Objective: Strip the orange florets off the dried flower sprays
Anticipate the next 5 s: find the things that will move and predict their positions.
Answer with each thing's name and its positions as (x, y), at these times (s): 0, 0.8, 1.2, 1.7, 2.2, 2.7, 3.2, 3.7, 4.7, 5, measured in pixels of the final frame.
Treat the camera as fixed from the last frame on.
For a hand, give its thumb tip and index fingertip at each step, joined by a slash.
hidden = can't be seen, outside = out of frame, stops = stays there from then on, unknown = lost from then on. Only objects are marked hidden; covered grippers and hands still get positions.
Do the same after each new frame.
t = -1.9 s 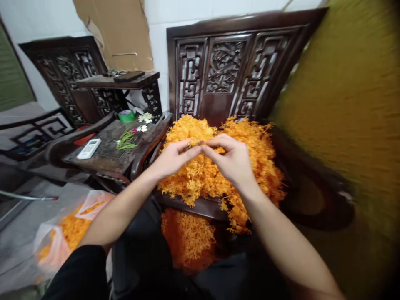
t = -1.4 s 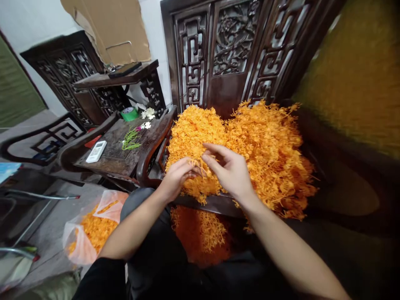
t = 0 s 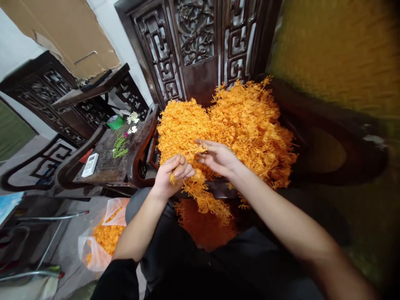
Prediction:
orange dried flower spray: (199, 185) (213, 204) (202, 188) (192, 186) (185, 201) (174, 220) (182, 199) (183, 172) (181, 171) (167, 168)
left hand: (181, 155)/(182, 165) (207, 172)/(204, 185) (188, 154)/(191, 163) (206, 173)/(191, 185) (200, 185)/(189, 190) (203, 219)/(189, 213) (183, 191)/(187, 170) (180, 166)/(172, 144) (177, 159)/(165, 144) (151, 153)/(134, 144)
right hand: (200, 146)/(196, 142) (239, 116)/(226, 132) (207, 139)/(203, 144) (199, 140)/(198, 152) (198, 150)/(193, 148) (218, 133)/(217, 136) (194, 154)/(190, 160) (180, 167)/(183, 164) (184, 158)/(182, 155) (198, 149)/(202, 155)

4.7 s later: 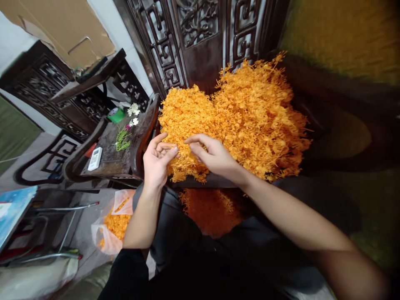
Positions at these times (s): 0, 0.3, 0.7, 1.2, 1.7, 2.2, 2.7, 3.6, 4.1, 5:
orange dried flower spray: (184, 162) (170, 159) (173, 159) (187, 164) (195, 163) (201, 166) (197, 162) (184, 156) (188, 157) (192, 151)
left hand: (180, 149)/(167, 135) (152, 144)/(135, 136) (154, 141)/(145, 131) (175, 155)/(169, 137) (195, 154)/(189, 152) (203, 156)/(193, 162) (190, 152)/(183, 158) (163, 140)/(160, 147) (166, 141)/(162, 148) (164, 140)/(163, 146)
right hand: (187, 148)/(185, 146) (202, 139)/(206, 144) (201, 141)/(199, 136) (189, 145)/(193, 150) (192, 143)/(194, 143) (200, 133)/(200, 136) (196, 134)/(194, 136) (201, 136)/(205, 137) (211, 127)/(214, 131) (223, 114)/(226, 123)

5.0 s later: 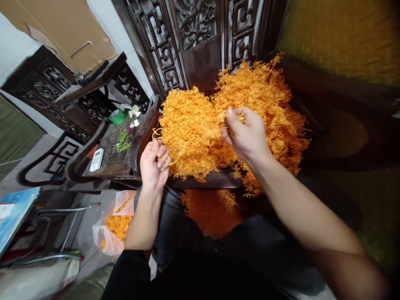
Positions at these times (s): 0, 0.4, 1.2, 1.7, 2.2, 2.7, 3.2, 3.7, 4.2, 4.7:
orange dried flower spray: (191, 150) (191, 145) (177, 158) (176, 158) (185, 166) (177, 158) (190, 170) (195, 169) (191, 163) (198, 167)
left hand: (163, 140)/(162, 146) (157, 137)/(156, 143) (146, 138)/(150, 143) (149, 139)/(155, 144) (186, 160)/(181, 154) (152, 139)/(139, 132) (188, 162)/(190, 159) (187, 159)/(185, 164) (181, 148)/(177, 152) (196, 157)/(194, 149)
right hand: (220, 113)/(223, 121) (230, 106)/(235, 112) (200, 142)/(196, 140) (176, 161)/(179, 163) (185, 163)/(193, 167) (195, 153)/(199, 159) (189, 160)/(193, 161) (224, 109)/(227, 118) (195, 148)/(195, 150) (199, 129)/(196, 133)

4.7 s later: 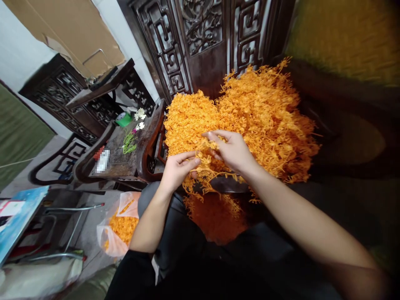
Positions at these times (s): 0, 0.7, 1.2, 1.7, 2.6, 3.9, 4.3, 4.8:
orange dried flower spray: (203, 171) (199, 177) (195, 166) (200, 167) (191, 166) (189, 165) (187, 164) (160, 166)
left hand: (202, 161)/(199, 153) (196, 165)/(194, 164) (186, 155)/(185, 151) (193, 157)/(188, 156) (187, 153)/(182, 150) (177, 149)/(172, 146) (178, 148)/(172, 146) (150, 151)/(150, 148)
right hand: (205, 133)/(202, 137) (215, 140)/(214, 142) (200, 145)/(200, 142) (202, 154)/(199, 153) (196, 154)/(190, 143) (198, 150)/(207, 158) (193, 150)/(199, 158) (189, 116)/(192, 116)

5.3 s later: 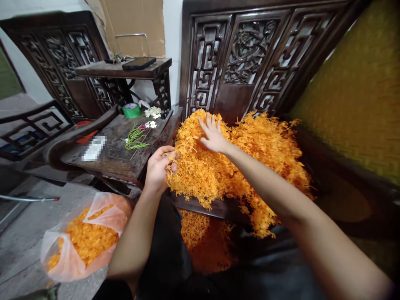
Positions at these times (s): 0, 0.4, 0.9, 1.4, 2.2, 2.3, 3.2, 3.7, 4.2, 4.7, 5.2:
orange dried flower spray: (184, 171) (193, 177) (214, 189) (228, 197) (210, 192) (214, 193) (212, 192) (237, 202) (212, 186) (230, 189) (229, 197)
left hand: (176, 153)/(172, 150) (190, 157)/(185, 150) (203, 169)/(201, 155) (218, 191)/(214, 188) (212, 171)/(209, 168) (218, 173)/(211, 170) (212, 165)/(200, 162) (234, 179)/(228, 182) (216, 166)/(211, 169) (229, 184)/(224, 183) (230, 179)/(212, 177)
right hand: (201, 138)/(200, 118) (207, 183)/(200, 172) (219, 183)/(216, 169) (241, 170)/(239, 171) (213, 189)/(209, 182) (215, 181)/(212, 169) (238, 165)/(226, 158) (243, 176)/(243, 156) (271, 235)/(268, 232) (235, 172)/(227, 161) (234, 169)/(227, 174)

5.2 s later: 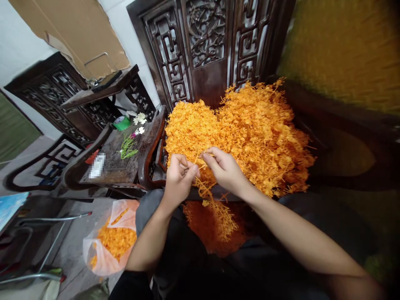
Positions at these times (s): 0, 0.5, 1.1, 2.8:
orange dried flower spray: (203, 182) (181, 190) (198, 178) (205, 198)
left hand: (198, 165)/(187, 166) (179, 159)/(170, 163) (189, 159)/(185, 155) (198, 189)/(204, 193)

